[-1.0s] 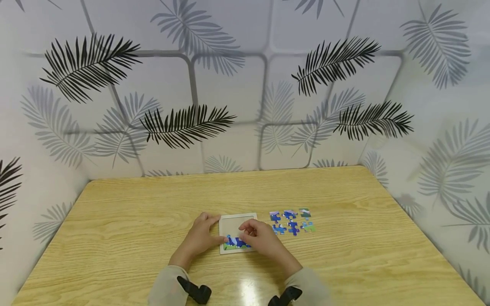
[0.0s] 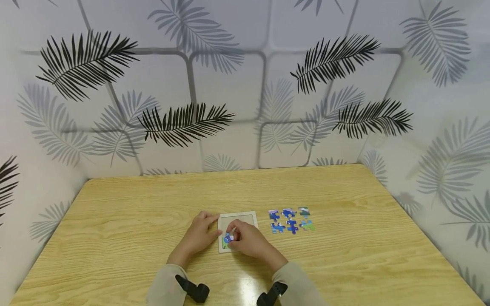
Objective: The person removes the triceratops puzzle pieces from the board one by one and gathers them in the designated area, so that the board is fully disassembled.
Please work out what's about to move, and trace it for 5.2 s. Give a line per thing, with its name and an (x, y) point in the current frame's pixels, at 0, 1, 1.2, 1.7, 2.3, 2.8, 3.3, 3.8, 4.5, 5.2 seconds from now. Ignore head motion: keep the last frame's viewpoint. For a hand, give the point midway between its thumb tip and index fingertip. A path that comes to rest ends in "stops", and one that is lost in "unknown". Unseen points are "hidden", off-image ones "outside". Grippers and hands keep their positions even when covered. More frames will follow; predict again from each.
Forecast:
blue and green puzzle piece with dinosaur head: (227, 241) (230, 240) (243, 238) (279, 243) stops
right hand: (231, 232) (235, 227) (245, 225) (279, 230) (283, 229) (277, 224) (251, 225) (241, 233) (241, 235) (246, 227)

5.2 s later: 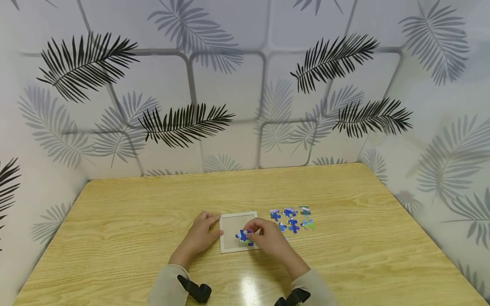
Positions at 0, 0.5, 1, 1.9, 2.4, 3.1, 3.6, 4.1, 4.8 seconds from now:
dark blue puzzle piece with dinosaur body: (243, 235) (285, 231) (300, 239) stops
blue and lime green corner puzzle piece: (251, 243) (251, 243) (251, 243) (251, 243) (251, 243) (251, 243) (251, 239) (252, 239) (273, 233)
right hand: (247, 226) (285, 220) (299, 226) (303, 225) (287, 220) (254, 228) (252, 231) (252, 230) (274, 220)

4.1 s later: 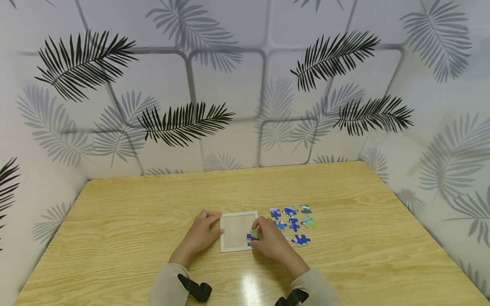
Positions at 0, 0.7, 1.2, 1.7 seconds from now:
blue and lime green corner puzzle piece: (252, 238) (274, 232) (313, 234) (315, 238)
right hand: (252, 229) (274, 219) (310, 221) (313, 226)

